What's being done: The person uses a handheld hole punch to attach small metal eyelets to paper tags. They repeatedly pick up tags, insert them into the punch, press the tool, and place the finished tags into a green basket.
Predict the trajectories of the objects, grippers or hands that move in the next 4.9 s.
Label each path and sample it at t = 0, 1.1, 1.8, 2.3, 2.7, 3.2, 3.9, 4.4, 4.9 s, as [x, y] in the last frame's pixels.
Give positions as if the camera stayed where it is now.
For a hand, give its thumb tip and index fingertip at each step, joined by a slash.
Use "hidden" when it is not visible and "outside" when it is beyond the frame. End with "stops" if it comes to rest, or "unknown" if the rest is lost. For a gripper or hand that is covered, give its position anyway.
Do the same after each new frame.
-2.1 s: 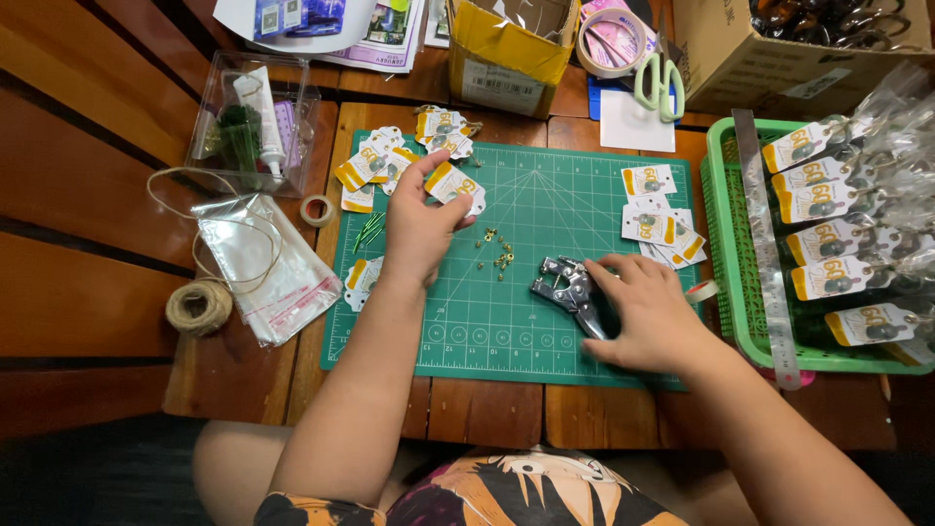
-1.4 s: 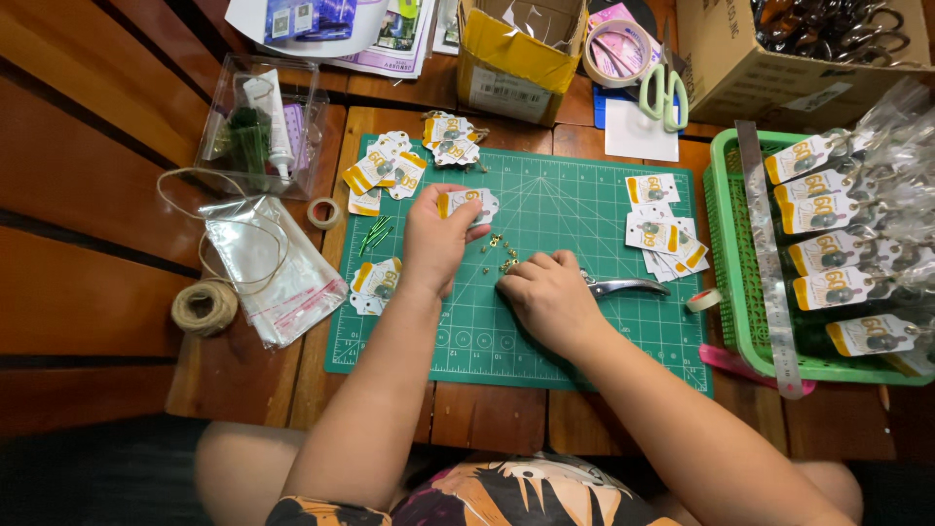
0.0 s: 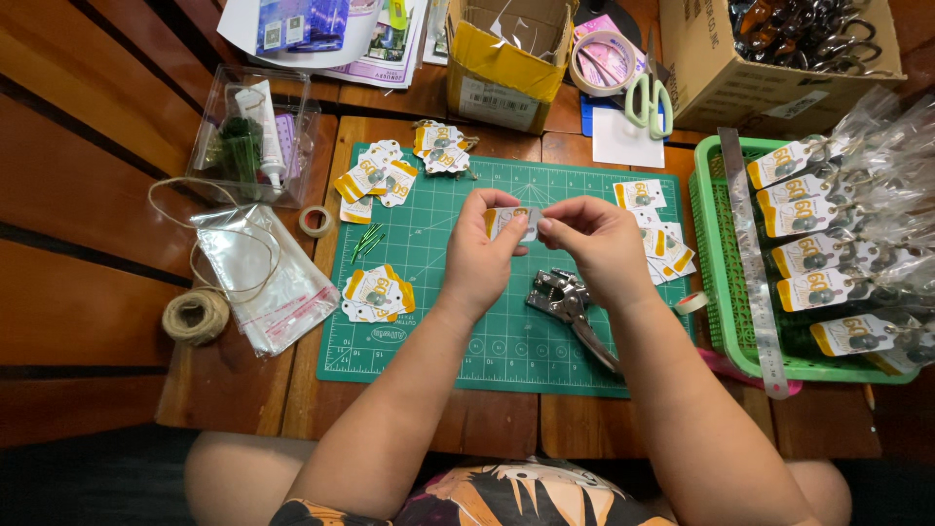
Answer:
metal eyelet punch pliers: [567, 301] [567, 301] [574, 298] [571, 289] [582, 283] [592, 263] [612, 214] stops
white and yellow paper tag: [511, 224] [523, 231] [514, 233] [515, 234] [519, 239] [518, 239] [526, 208] stops
small brass eyelet: [538, 221] [544, 229] [534, 230] [535, 232] [540, 238] [539, 238] [550, 205] stops
left hand: [520, 218]/[512, 204] [526, 239]/[537, 233] [513, 238]/[526, 233] [514, 237]/[530, 231] [521, 242]/[531, 234] [522, 242]/[531, 233] [530, 213]/[538, 203] [526, 217]/[537, 208] [526, 219]/[537, 209]
right hand: [536, 223]/[542, 213] [571, 247]/[569, 228] [607, 373]/[600, 277] [608, 344]/[603, 263] [617, 332]/[612, 248] [611, 300]/[620, 237] [636, 248]/[657, 184] [624, 258]/[654, 180] [624, 257]/[654, 184]

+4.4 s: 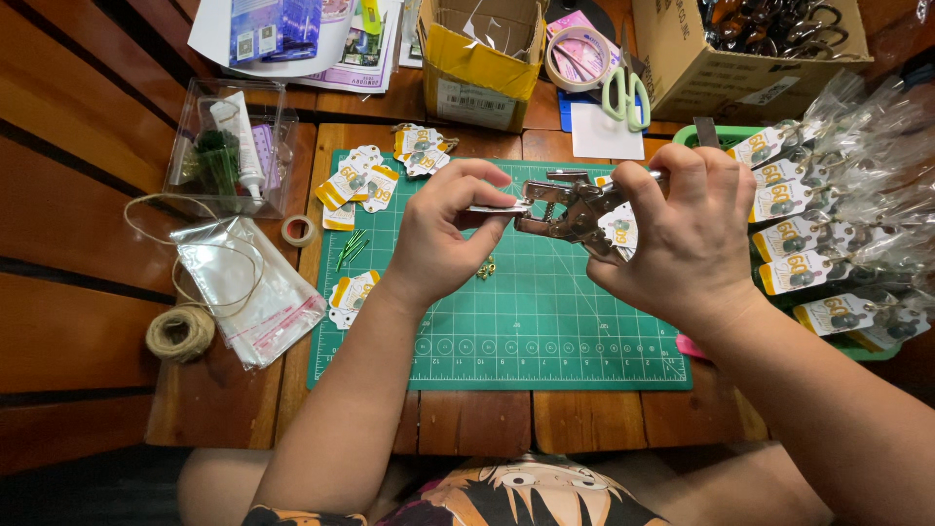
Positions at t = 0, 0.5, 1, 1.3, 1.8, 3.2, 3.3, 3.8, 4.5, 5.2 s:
metal eyelet punch pliers: [580, 213] [581, 215] [574, 217] [556, 244] [521, 261] [540, 243] [541, 243] [540, 245] [528, 250] [524, 253]
white and yellow paper tag: [500, 209] [500, 210] [496, 209] [488, 204] [510, 217] hidden hidden hidden [518, 203] [514, 204]
left hand: [501, 218]/[511, 208] [502, 220]/[511, 209] [499, 217]/[505, 210] [504, 211]/[506, 175] [475, 167]/[473, 180] [576, 287]/[577, 287] [576, 290]/[579, 280] [583, 305]/[581, 286] [522, 238]/[565, 266] [497, 211]/[501, 180]
right hand: [602, 253]/[625, 175] [602, 252]/[625, 179] [594, 252]/[618, 186] [586, 299]/[581, 236] [558, 324]/[490, 303] [552, 325]/[508, 301] [550, 324]/[509, 301] [551, 326]/[517, 308] [546, 336]/[501, 313] [564, 341]/[488, 315]

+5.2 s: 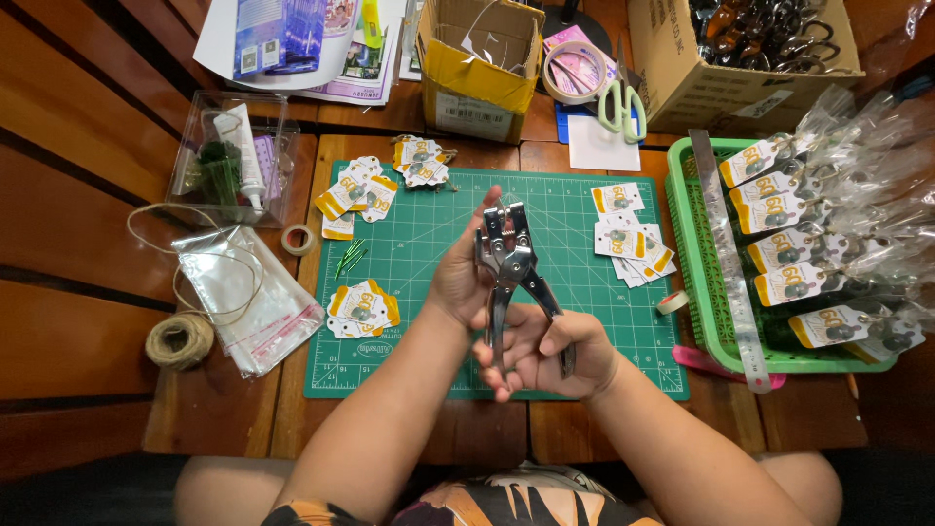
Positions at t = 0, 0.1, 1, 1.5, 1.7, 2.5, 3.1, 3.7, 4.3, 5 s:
metal eyelet punch pliers: [514, 264] [513, 267] [518, 280] [537, 297] [550, 297] [548, 298] [562, 303] stops
white and yellow paper tag: [505, 216] [504, 216] [490, 231] [494, 234] [490, 234] [455, 226] [335, 186] [323, 193] [338, 199] [338, 199]
left hand: [491, 222]/[496, 191] [496, 225]/[498, 190] [499, 235]/[496, 198] [515, 238]/[502, 205] [518, 234]/[504, 204] [471, 219]/[459, 193] [340, 174]/[328, 152] [332, 188]/[318, 179] [352, 320]/[338, 285] [346, 316]/[335, 314]
right hand: [554, 351]/[480, 325] [558, 352]/[477, 324] [539, 308]/[522, 326] [564, 271]/[564, 342] [566, 263]/[554, 336] [565, 293]/[565, 339] [581, 298]/[593, 303] [583, 314]/[589, 299] [574, 325]/[585, 299] [559, 385]/[600, 294]

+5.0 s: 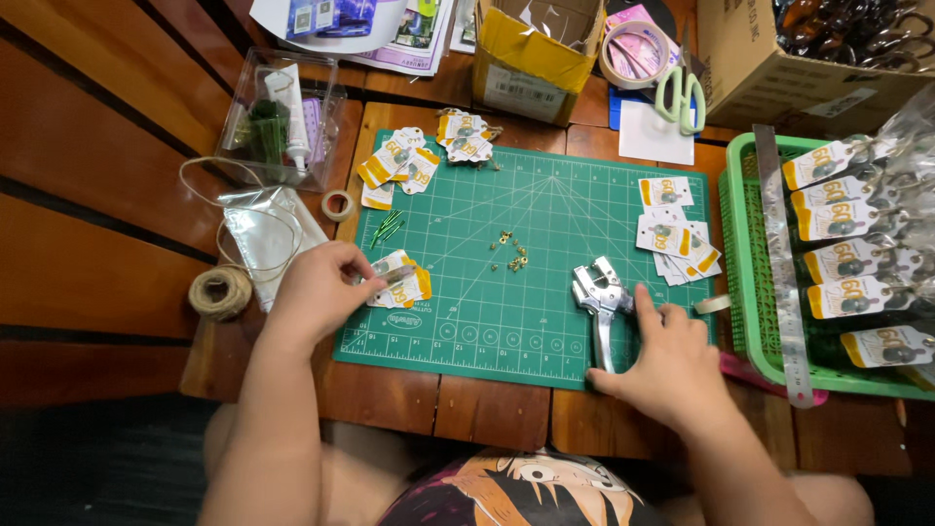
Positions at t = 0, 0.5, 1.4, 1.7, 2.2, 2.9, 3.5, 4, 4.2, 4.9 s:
metal eyelet punch pliers: [605, 297] [611, 289] [649, 166] [648, 163] [641, 162] [633, 169] [633, 169] [633, 170] stops
white and yellow paper tag: [394, 273] [472, 262] [558, 179] [560, 178] [563, 182] [559, 188] stops
left hand: [383, 284]/[373, 281] [465, 264]/[468, 240] [555, 172]/[558, 173] [559, 172]/[565, 172] [561, 166]/[571, 166] [550, 170]/[573, 170] [549, 172]/[564, 169] [551, 175]/[564, 172] [551, 175]/[563, 172] [550, 179]/[559, 178]
right hand: [590, 375]/[641, 287] [630, 361]/[648, 269] [697, 217]/[709, 122] [694, 211]/[716, 109] [687, 197]/[708, 112] [675, 208]/[700, 131] [677, 205]/[698, 131] [677, 204]/[700, 133] [679, 202]/[700, 136] [671, 213]/[707, 157]

